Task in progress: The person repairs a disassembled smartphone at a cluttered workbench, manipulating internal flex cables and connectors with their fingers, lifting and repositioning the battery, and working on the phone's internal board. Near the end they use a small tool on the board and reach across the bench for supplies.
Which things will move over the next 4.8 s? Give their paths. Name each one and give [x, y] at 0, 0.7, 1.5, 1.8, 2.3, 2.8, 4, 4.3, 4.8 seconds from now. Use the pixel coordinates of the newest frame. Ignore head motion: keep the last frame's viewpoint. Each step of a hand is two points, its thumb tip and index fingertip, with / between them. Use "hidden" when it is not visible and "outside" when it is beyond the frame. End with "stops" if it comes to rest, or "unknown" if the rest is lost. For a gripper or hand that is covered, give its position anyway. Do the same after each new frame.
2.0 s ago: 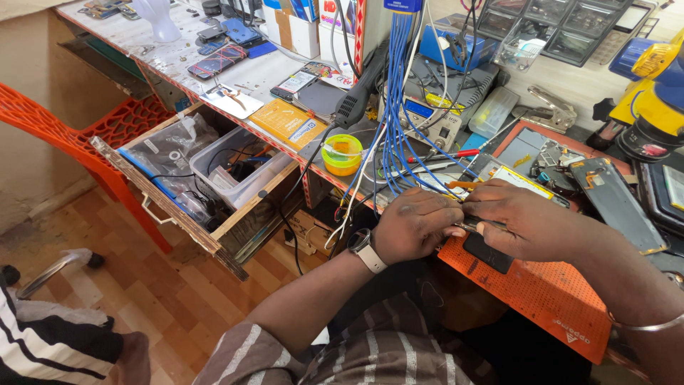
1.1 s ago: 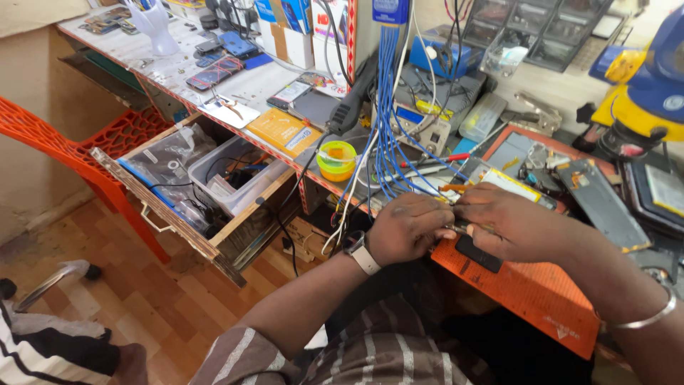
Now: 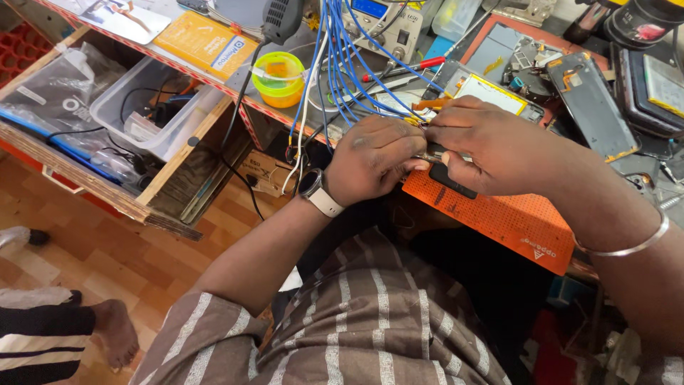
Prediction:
opened smartphone with orange flex cables: [436, 153] [441, 162] [440, 164] [438, 164] [443, 161] [441, 160] [439, 160] [454, 167] [452, 167]
blue multi-lead power test cable bundle: [342, 59] [342, 59] [342, 59] [342, 59] [342, 59] [342, 59] [342, 59] [353, 75] [349, 71]
left hand: [427, 166]/[422, 148] [423, 182]/[416, 160] [419, 180]/[418, 163] [416, 181]/[416, 162] [418, 179]/[415, 161] [416, 180]/[417, 160] [418, 178]/[416, 160] [418, 180]/[413, 164] [418, 180]/[413, 165]
right hand: [450, 160]/[430, 140] [443, 175]/[429, 146] [438, 175]/[428, 145] [439, 178]/[429, 148] [437, 176]/[430, 147] [437, 178]/[429, 148] [438, 176]/[429, 148] [492, 107]/[489, 85] [482, 125]/[484, 101]

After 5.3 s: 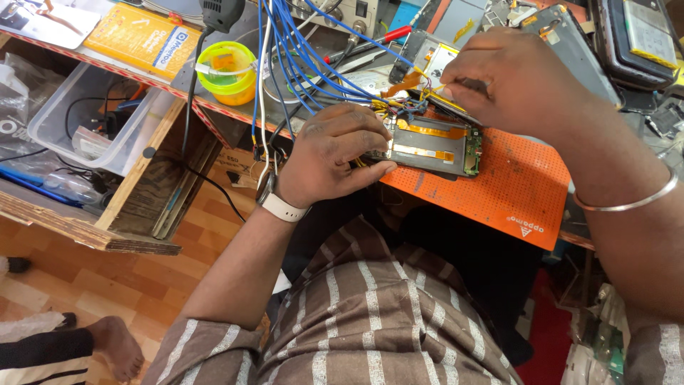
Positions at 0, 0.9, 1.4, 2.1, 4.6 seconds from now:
blue multi-lead power test cable bundle: [295, 56] [283, 47] outside [265, 2] [265, 61]
left hand: [394, 165]/[383, 146] [361, 129]/[368, 125] [362, 89]/[344, 64] outside outside
right hand: [446, 93]/[448, 81] [465, 51]/[465, 34] [419, 91]/[417, 77] [410, 101]/[408, 80] [415, 107]/[414, 99]

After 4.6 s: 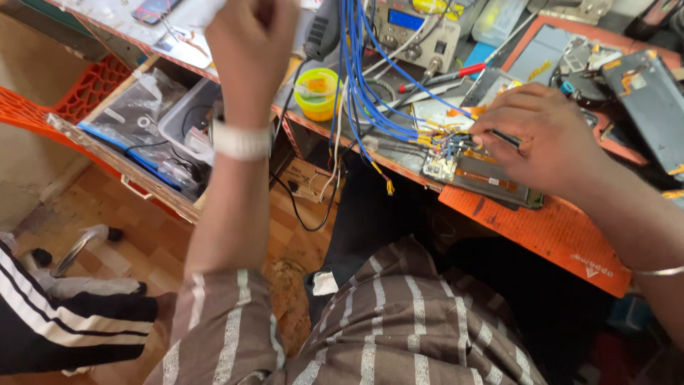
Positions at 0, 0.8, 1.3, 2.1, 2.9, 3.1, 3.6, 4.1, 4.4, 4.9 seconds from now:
opened smartphone with orange flex cables: [481, 175] [481, 175] [446, 161] [435, 180] [435, 173] [437, 175] [437, 174] stops
blue multi-lead power test cable bundle: [363, 91] [368, 60] stops
small red test clip: hidden [322, 188] [426, 186] [421, 161] [430, 153] [431, 155] [431, 154] stops
left hand: outside/[282, 9] [328, 164]/[327, 162] [422, 166]/[424, 152] [412, 163]/[419, 146] [422, 159]/[416, 142] [423, 163]/[423, 143] [425, 161]/[434, 144] [431, 153]/[437, 139] stops
right hand: [483, 140]/[483, 133] [466, 153]/[471, 121] [443, 186]/[428, 170] [439, 186]/[435, 170] [445, 186]/[441, 169] [441, 189]/[438, 172] [444, 190]/[438, 177] stops

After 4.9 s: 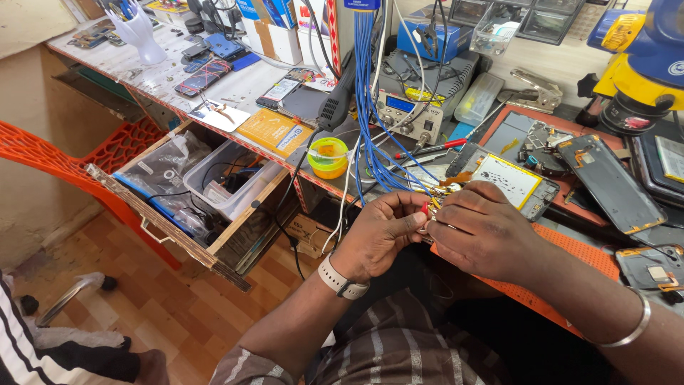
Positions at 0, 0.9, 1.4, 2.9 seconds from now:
opened smartphone with orange flex cables: [431, 228] [459, 227] stops
blue multi-lead power test cable bundle: [368, 137] [374, 150] [369, 155] [368, 149]
small red test clip: [425, 211] [420, 226] [395, 204] [427, 199]
left hand: [421, 214]/[428, 201] [416, 235]/[418, 219] [404, 213]/[408, 198] [421, 207]/[421, 197]
right hand: [437, 245]/[431, 230] [445, 216]/[444, 202] [447, 220]/[444, 204] [447, 211]/[443, 199]

